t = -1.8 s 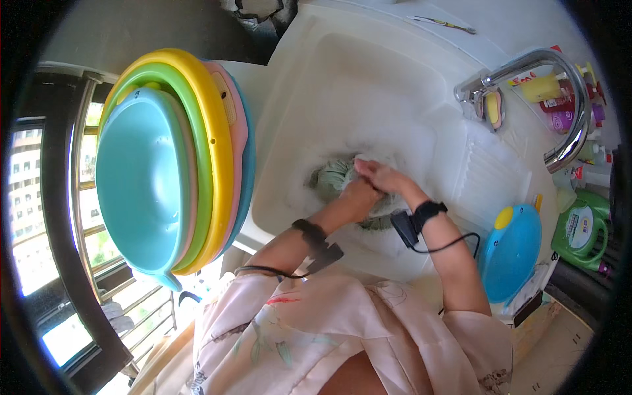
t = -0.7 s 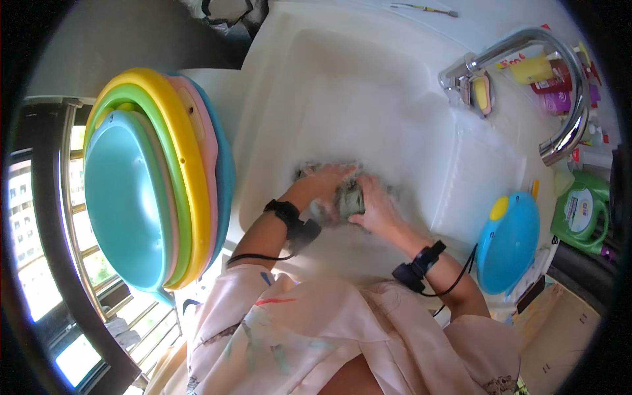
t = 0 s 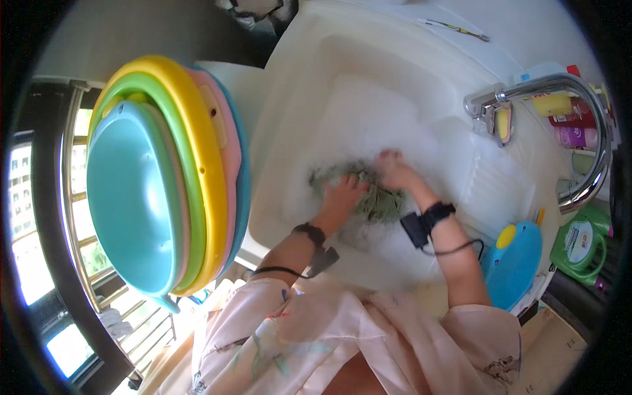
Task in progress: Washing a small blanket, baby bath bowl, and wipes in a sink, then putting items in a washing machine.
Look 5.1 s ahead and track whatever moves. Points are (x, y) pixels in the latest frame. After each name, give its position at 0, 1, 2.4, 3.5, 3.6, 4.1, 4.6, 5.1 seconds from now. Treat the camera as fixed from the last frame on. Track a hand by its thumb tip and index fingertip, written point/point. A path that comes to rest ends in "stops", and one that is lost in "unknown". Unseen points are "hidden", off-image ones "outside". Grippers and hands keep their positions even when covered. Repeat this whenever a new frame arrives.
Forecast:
light green blanket: (365, 192) (353, 198) (350, 201) (373, 216) (375, 220) (363, 208) (391, 202) (412, 262)
round metal drain stopper: hidden hidden hidden (434, 168) (449, 168) (477, 167) (490, 200) (490, 200)
left hand: (344, 215)/(362, 184) (345, 216)/(363, 185) (343, 214)/(362, 187) (349, 216)/(366, 181) (348, 219)/(365, 182) (320, 204)/(333, 167) (366, 155)/(351, 135) (418, 118)/(420, 119)
right hand: (380, 179)/(374, 159) (367, 158)/(372, 152) (365, 157)/(372, 157) (444, 171)/(448, 168) (453, 171)/(458, 170) (484, 177)/(489, 174) (543, 174)/(549, 158) (492, 124)/(493, 101)

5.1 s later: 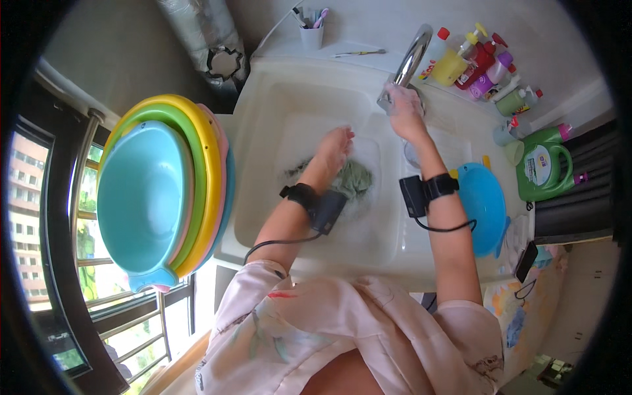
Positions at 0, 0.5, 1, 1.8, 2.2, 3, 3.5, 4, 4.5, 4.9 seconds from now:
light green blanket: (346, 180) (346, 180) (346, 180) (333, 176) (327, 177) (321, 178) (323, 179) (336, 187) (322, 182) (333, 182)
left hand: (347, 126)/(350, 128) (351, 130)/(356, 135) (342, 123)/(353, 125) (312, 149)/(311, 151) (312, 200)/(307, 189) (318, 211)/(300, 197) (320, 219)/(313, 188) (336, 169)/(325, 161) (305, 157)/(295, 139) (328, 170)/(327, 172)
right hand: (397, 104)/(390, 87) (363, 133)/(361, 129) (345, 124)/(342, 133) (336, 166)/(340, 166) (352, 168)/(354, 157) (348, 209)/(345, 198) (344, 202)/(342, 187) (379, 148)/(378, 132) (354, 150)/(362, 139) (357, 164)/(361, 146)

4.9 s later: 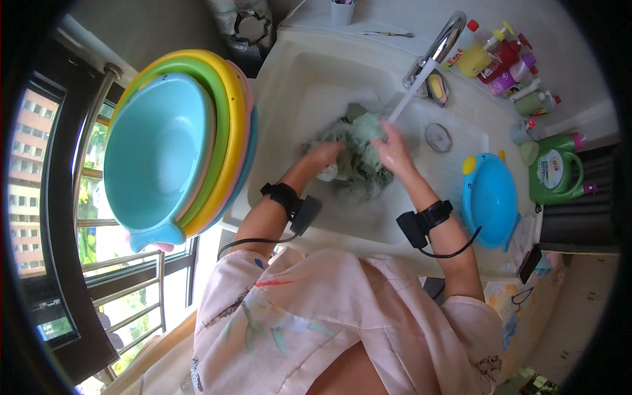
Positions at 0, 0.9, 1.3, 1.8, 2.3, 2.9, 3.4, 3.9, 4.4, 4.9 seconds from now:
light green blanket: (357, 148) (337, 108) (340, 145) (340, 167) (341, 165) (364, 147) (352, 163) (352, 168) (350, 163) (347, 169)
left hand: (345, 144)/(342, 146) (309, 60)/(337, 63) (278, 135)/(281, 135) (305, 170)/(293, 163) (319, 186)/(318, 184) (362, 150)/(352, 145) (358, 138)/(361, 138) (356, 149)/(360, 146) (354, 144)/(362, 144) (338, 147)/(344, 150)
right hand: (375, 140)/(379, 123) (325, 182)/(324, 157) (378, 138)/(378, 119) (357, 214)/(351, 203) (345, 185)/(358, 169) (389, 111)/(389, 111) (377, 140)/(365, 148) (332, 147)/(337, 142) (371, 144)/(355, 149) (345, 161)/(341, 134)

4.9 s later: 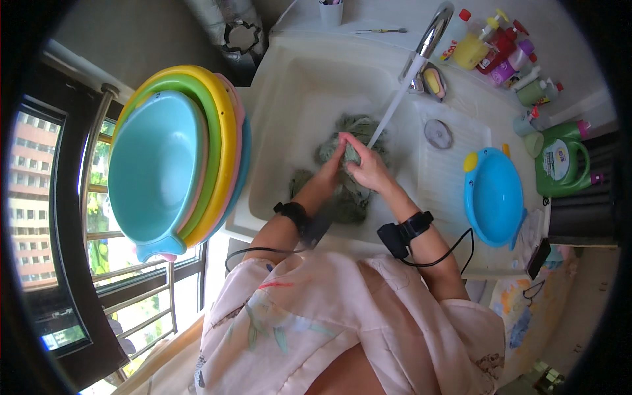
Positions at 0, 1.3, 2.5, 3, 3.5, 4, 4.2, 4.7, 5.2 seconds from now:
light green blanket: (351, 170) (356, 160) (362, 155) (387, 92) (366, 160) (363, 157) (367, 156) (369, 152) (369, 149)
left hand: (343, 149)/(350, 151) (358, 132)/(370, 131) (371, 137)/(372, 113) (396, 56)/(385, 34) (372, 126)/(367, 118) (381, 125)/(374, 112) (379, 122)/(377, 111) (384, 125)/(378, 115) (381, 129)/(360, 107)
right hand: (350, 163)/(345, 136) (360, 139)/(374, 120) (375, 130)/(380, 104) (363, 132)/(374, 107) (356, 156)/(369, 116) (360, 146)/(364, 127) (357, 145)/(366, 122) (366, 144)/(368, 131) (367, 139)/(369, 125)

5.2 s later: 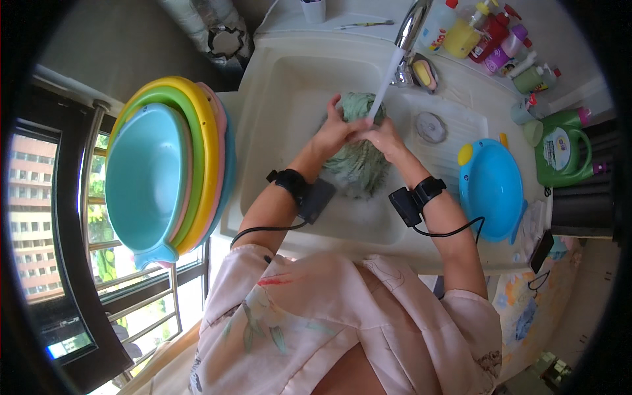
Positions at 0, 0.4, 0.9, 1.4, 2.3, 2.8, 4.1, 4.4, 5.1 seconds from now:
light green blanket: (357, 146) (354, 136) (347, 110) (349, 111) (349, 104) (364, 120) (375, 138) (368, 125) (356, 111)
left hand: (367, 125)/(346, 103) (366, 159)/(357, 129) (355, 128)/(356, 111) (363, 116)/(358, 106) (351, 81)/(361, 83) (381, 124)/(378, 109) (384, 127)/(381, 124) (357, 98)/(367, 101) (377, 135)/(374, 108)
right hand: (354, 137)/(356, 122) (344, 119)/(348, 113) (344, 137)/(342, 117) (347, 139)/(348, 115) (349, 123)/(347, 99) (368, 96)/(364, 92) (364, 106)/(367, 103) (374, 96)/(367, 98) (358, 73)/(351, 71)

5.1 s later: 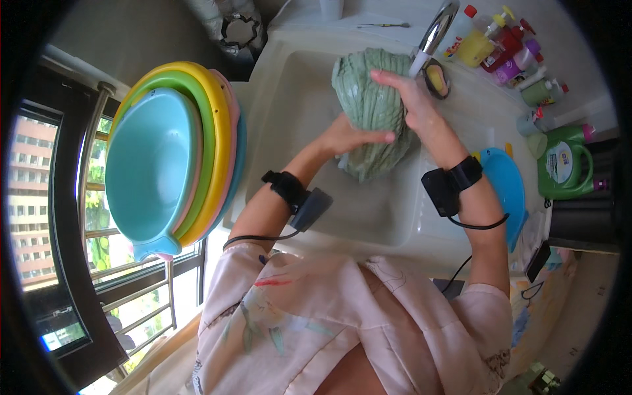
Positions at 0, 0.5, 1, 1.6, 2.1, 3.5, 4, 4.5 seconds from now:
light green blanket: (371, 111) (381, 119) (371, 115) (377, 111) (384, 113) (369, 134) (350, 146) (496, 170)
left hand: (391, 136)/(388, 109) (396, 89)/(399, 82) (399, 105)/(385, 105) (387, 142)/(380, 120) (367, 173)/(364, 151) (349, 126)/(364, 123) (322, 135)/(333, 128) (492, 173)/(481, 138)
right hand: (376, 73)/(369, 70) (410, 101)/(393, 91) (392, 97)/(385, 97) (397, 73)/(394, 68) (410, 80)/(400, 77) (414, 157)/(406, 145) (382, 178)/(374, 163) (513, 224)/(519, 210)

